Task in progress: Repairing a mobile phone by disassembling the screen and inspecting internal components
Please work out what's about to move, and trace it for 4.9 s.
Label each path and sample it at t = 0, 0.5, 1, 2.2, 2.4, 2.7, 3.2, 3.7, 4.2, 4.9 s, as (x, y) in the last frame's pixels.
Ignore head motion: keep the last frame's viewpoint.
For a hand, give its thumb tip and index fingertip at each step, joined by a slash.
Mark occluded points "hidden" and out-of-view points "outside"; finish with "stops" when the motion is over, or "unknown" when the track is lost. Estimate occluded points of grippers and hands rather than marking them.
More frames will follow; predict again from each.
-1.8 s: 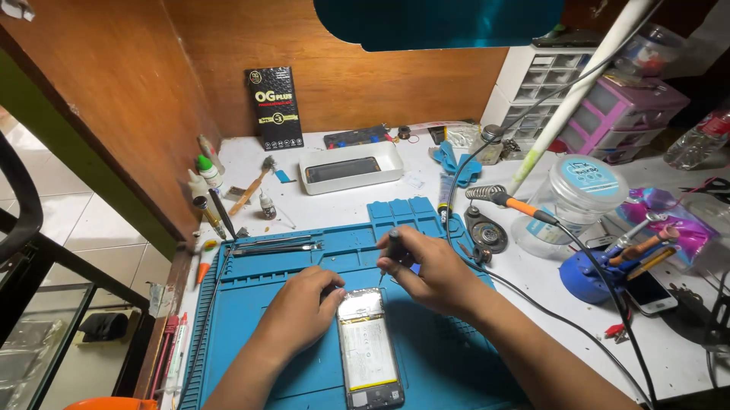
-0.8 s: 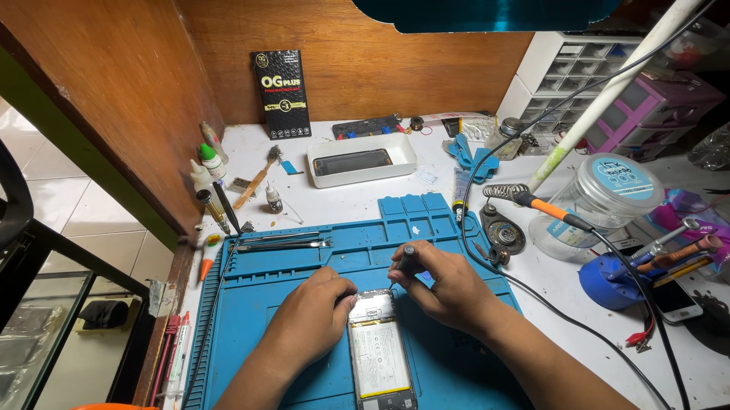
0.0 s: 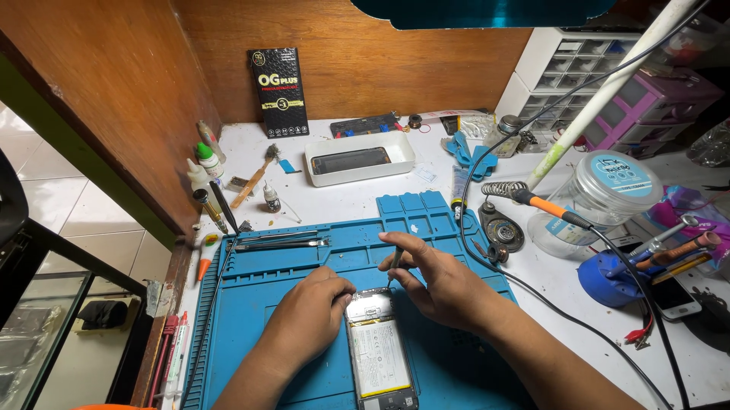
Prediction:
right hand: (396, 277)/(384, 236) (399, 269)/(396, 232) (398, 265)/(394, 240) (390, 266)/(388, 252) (385, 275)/(385, 254) (393, 268)/(392, 260) (389, 269)/(402, 250) (388, 272)/(397, 250) (386, 273)/(392, 249) (398, 261)/(396, 242)

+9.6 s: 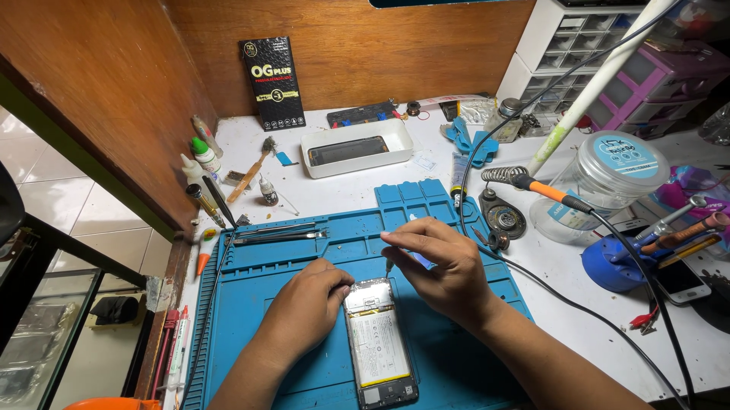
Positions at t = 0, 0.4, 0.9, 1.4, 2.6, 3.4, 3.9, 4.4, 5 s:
dark green precision screwdriver: (390, 256) (389, 257) (388, 258) (399, 246) (372, 261) (368, 259) (374, 254) (374, 252) (372, 259)
right hand: (386, 255)/(381, 235) (384, 260)/(380, 238) (383, 259)/(376, 239) (407, 246)/(409, 210) (370, 266)/(368, 247) (369, 260)/(359, 241) (367, 256)/(368, 227) (376, 253)/(375, 214) (370, 257)/(368, 242)

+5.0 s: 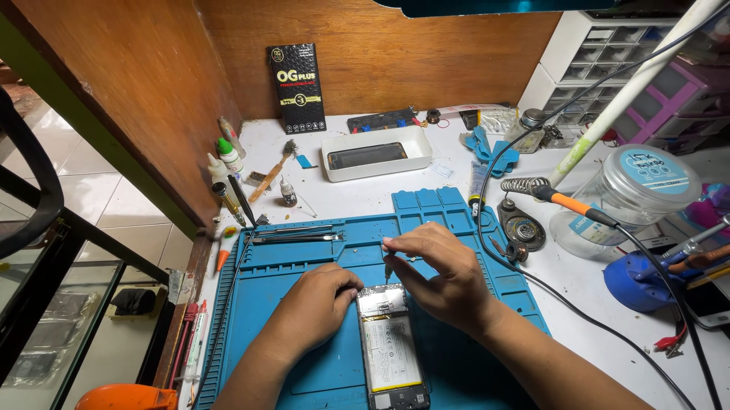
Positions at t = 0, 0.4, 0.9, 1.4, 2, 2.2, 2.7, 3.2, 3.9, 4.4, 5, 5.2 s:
right hand: (387, 261)/(386, 245) (383, 265)/(384, 249) (381, 267)/(386, 246) (379, 271)/(379, 247) (376, 272)/(384, 247) (385, 263)/(385, 243) (389, 259)/(386, 239) (385, 262)/(384, 241) (387, 260)/(382, 240) (388, 261)/(381, 240) (383, 264)/(382, 241) (389, 259)/(384, 236)

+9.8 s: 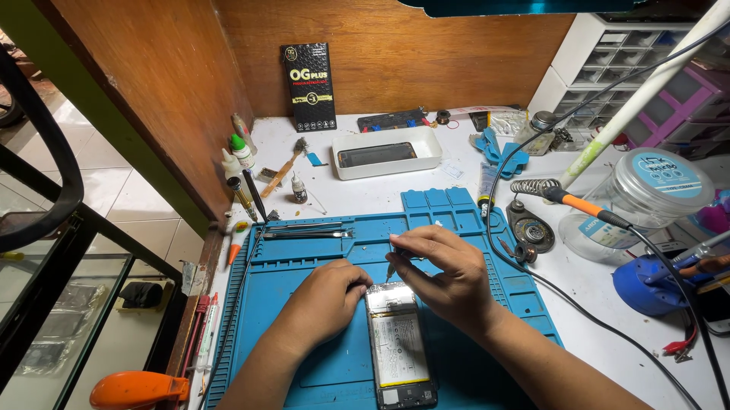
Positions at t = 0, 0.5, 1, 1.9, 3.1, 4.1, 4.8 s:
right hand: (390, 261)/(391, 240) (387, 265)/(390, 243) (386, 266)/(389, 248) (387, 266)/(390, 245) (389, 259)/(384, 230) (388, 265)/(374, 249) (389, 260)/(382, 239)

